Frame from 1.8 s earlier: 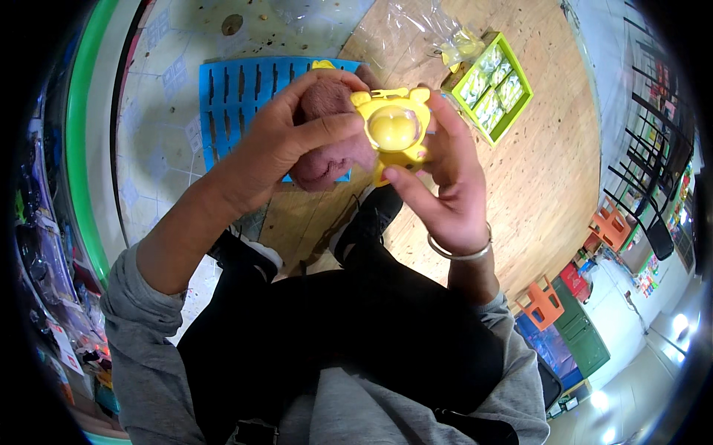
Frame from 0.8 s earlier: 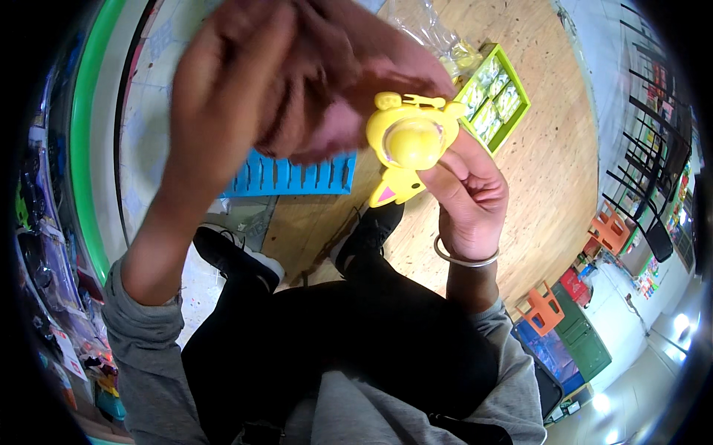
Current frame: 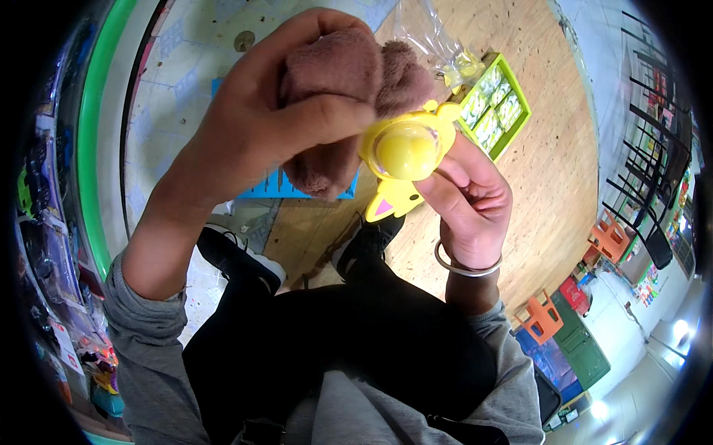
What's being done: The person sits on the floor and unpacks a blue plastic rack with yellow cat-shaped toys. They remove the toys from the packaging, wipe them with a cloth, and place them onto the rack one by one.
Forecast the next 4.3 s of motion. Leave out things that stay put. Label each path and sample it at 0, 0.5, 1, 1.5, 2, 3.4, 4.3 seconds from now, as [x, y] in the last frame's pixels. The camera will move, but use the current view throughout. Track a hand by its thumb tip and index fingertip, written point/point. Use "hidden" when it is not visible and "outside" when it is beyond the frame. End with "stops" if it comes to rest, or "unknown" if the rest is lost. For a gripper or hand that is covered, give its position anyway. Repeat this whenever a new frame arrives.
pinkish-brown cloth: [340, 95] [344, 87] [348, 81] [350, 70] [436, 124] [327, 103] [417, 83]
yellow cat-shaped toy: [405, 156] [401, 149] [406, 145] [406, 136] hidden [417, 124] [427, 168]
left hand: [353, 111]/[367, 38] [350, 123]/[377, 56] [366, 119]/[380, 62] [368, 86]/[375, 45] [428, 159]/[451, 116] [369, 111]/[360, 99] [377, 157]/[399, 138]
right hand: [421, 185]/[432, 123] [415, 181]/[427, 118] [422, 175]/[432, 113] [422, 169]/[430, 109] [453, 144]/[448, 108] [465, 132]/[442, 108] [493, 112]/[451, 105]

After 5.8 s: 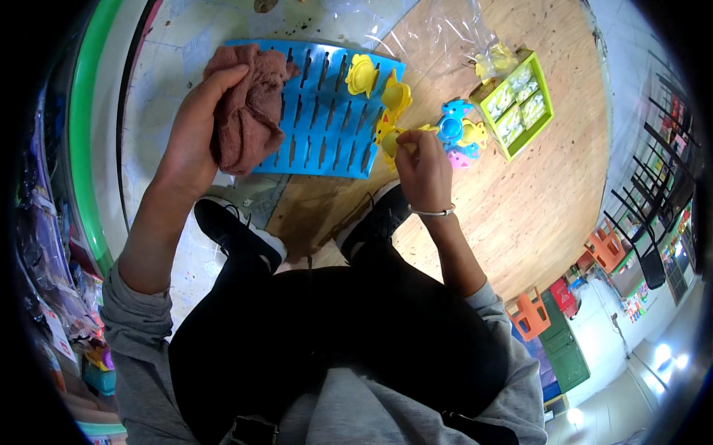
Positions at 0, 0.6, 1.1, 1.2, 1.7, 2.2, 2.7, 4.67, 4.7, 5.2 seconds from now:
pinkish-brown cloth: [250, 106] [251, 104] [250, 109] [248, 112] [258, 112] [264, 112] [400, 146] [266, 128] [265, 126] [261, 121]
blue slotted plastic rack: [317, 111] [317, 111] [317, 111] [317, 111] [327, 94] [295, 77] stops
yellow cat-shaped toy: [389, 138] [381, 129] [407, 66] stops
yellow cat-shaped toy: [428, 130] [428, 130] [428, 130] [428, 130] [428, 130] [422, 145] hidden [384, 71] stops
left hand: [232, 66]/[256, 67] [237, 65]/[259, 67] [232, 73]/[252, 69] [233, 74]/[253, 71] [241, 74]/[260, 67] [254, 74]/[275, 67] [395, 172]/[398, 125] [239, 116]/[252, 126] [238, 114]/[251, 124] [236, 110]/[249, 120]
right hand: [402, 149]/[404, 141] [396, 136]/[398, 130] [407, 157]/[421, 143] [412, 164]/[423, 153] [364, 154]/[351, 141] [408, 147]/[436, 138] [381, 172]/[379, 142] [400, 74]/[413, 72] stops

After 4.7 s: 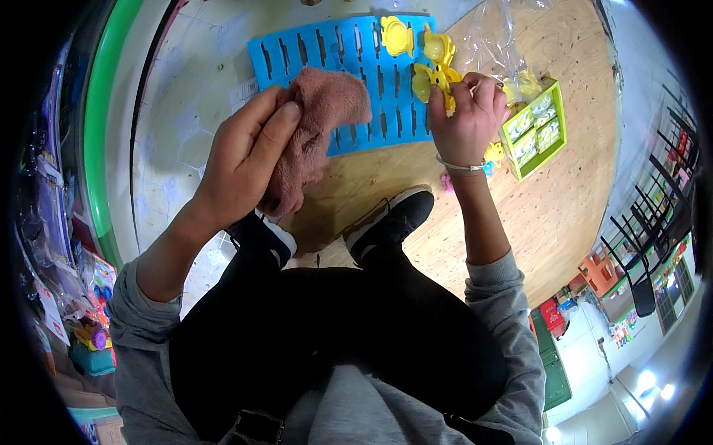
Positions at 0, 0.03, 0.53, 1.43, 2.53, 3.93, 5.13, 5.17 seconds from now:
pinkish-brown cloth: [314, 125] [314, 122] [310, 117] [307, 130] [426, 154] [324, 151] [312, 120] [311, 121]
yellow cat-shaped toy: [430, 86] [430, 84] [428, 83] [408, 73] stops
blue cat-shaped toy: [476, 139] [476, 139] [476, 139] [476, 139] [442, 191] [379, 140] [452, 124] [452, 123]
left hand: [290, 108]/[298, 120] [289, 106]/[298, 118] [287, 101]/[296, 113] [284, 100]/[300, 102] [410, 179]/[411, 137] [323, 128]/[325, 115] [320, 87]/[321, 90] [320, 87]/[321, 90]
right hand: [438, 89]/[451, 89] [438, 89]/[451, 89] [436, 89]/[447, 86] [517, 135]/[529, 133] [400, 201]/[434, 138] [400, 145]/[405, 130] [446, 128]/[452, 124] [446, 126]/[453, 123]

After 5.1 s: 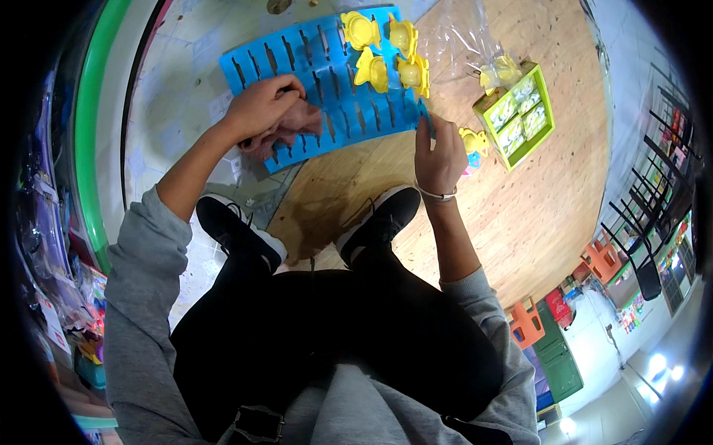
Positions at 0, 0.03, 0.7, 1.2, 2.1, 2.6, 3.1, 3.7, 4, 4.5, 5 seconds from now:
pinkish-brown cloth: [290, 126] [289, 126] [290, 123] [289, 125] [295, 128] [310, 153] [350, 140] [354, 113] [416, 90] [440, 121] [348, 165]
yellow cat-shaped toy: [474, 141] [474, 141] [474, 141] [474, 141] [471, 142] [466, 148] [455, 154] [403, 155] [420, 161] [417, 85] [419, 141]
left hand: [294, 93]/[297, 96] [294, 92]/[297, 95] [295, 90]/[298, 93] [295, 92]/[297, 94] [300, 96]/[299, 102] [323, 118]/[325, 129] [342, 104]/[361, 98] [356, 58]/[356, 53] [416, 143]/[424, 97] [417, 176]/[428, 151] [376, 164]/[379, 144]
right hand: [422, 121]/[428, 116] [423, 119]/[429, 115] [415, 112]/[424, 115] [426, 104]/[434, 103] [469, 153]/[481, 143] [456, 150]/[481, 138] [474, 141]/[443, 141] [415, 160]/[402, 145] [418, 149]/[410, 140] [449, 137]/[435, 129] [437, 154]/[425, 137]

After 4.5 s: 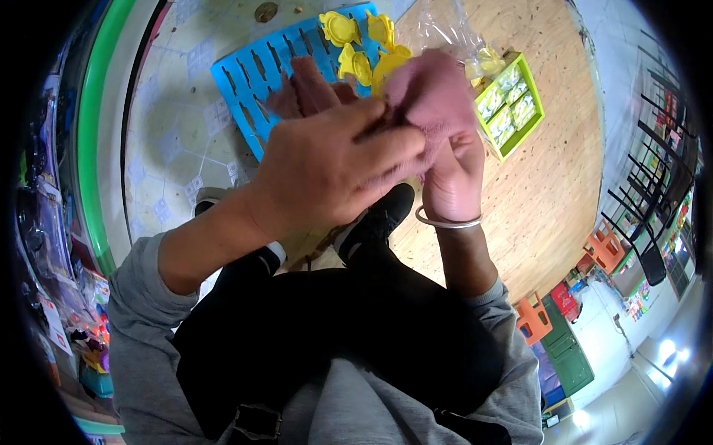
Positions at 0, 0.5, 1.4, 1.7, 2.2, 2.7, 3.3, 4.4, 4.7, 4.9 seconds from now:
pinkish-brown cloth: [418, 106] [336, 157] [311, 148] [306, 161] [309, 160] [309, 157] [314, 159] [318, 154] [404, 142] [358, 97]
yellow cat-shaped toy: [388, 69] [397, 125] [383, 155] [396, 116] [391, 106] [386, 104] [361, 112] stops
blue cat-shaped toy: [456, 150] [456, 150] [456, 150] [456, 150] [456, 150] [456, 150] [456, 150] [467, 151] [442, 127] [348, 76]
left hand: [400, 160]/[408, 134] [362, 153]/[365, 136] [336, 210]/[344, 200] [319, 217]/[315, 209] [320, 210]/[320, 207] [323, 212]/[325, 209] [322, 211]/[322, 204] [323, 193]/[312, 192] [390, 206]/[396, 177] [415, 172]/[424, 155]
right hand: [429, 122]/[416, 116] [421, 142]/[410, 127] [403, 167]/[400, 162] [407, 133]/[417, 131] [401, 120]/[412, 122] [393, 115]/[405, 118] [390, 149]/[404, 139] [480, 151]/[478, 151] [459, 149]/[453, 135] [400, 183]/[399, 141]

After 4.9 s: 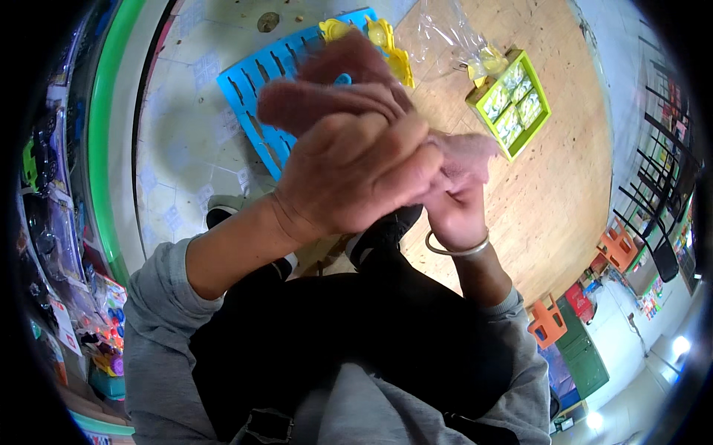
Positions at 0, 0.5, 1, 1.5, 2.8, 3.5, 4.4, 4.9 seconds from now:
pinkish-brown cloth: [356, 100] [330, 95] [262, 148] [318, 137] [276, 146] [296, 146] [294, 191] [276, 163]
yellow cat-shaped toy: [365, 115] [365, 115] [365, 115] [379, 111] [392, 81] [376, 73] [355, 161] [313, 128]
blue cat-shaped toy: [344, 80] [378, 134] [355, 192] [371, 149] [378, 110] [362, 121] stops
left hand: [417, 172]/[424, 155] [324, 110]/[338, 95] [264, 107]/[264, 124] [372, 109]/[375, 110] [299, 109]/[290, 125] [326, 112]/[316, 124] [340, 163]/[317, 186] [301, 130]/[289, 150]
right hand: [404, 184]/[399, 142] [412, 164]/[394, 133] [383, 210]/[378, 186] [389, 172]/[385, 151] [394, 124]/[394, 101] [385, 91]/[402, 78] [370, 188]/[375, 175] [367, 158]/[381, 136]

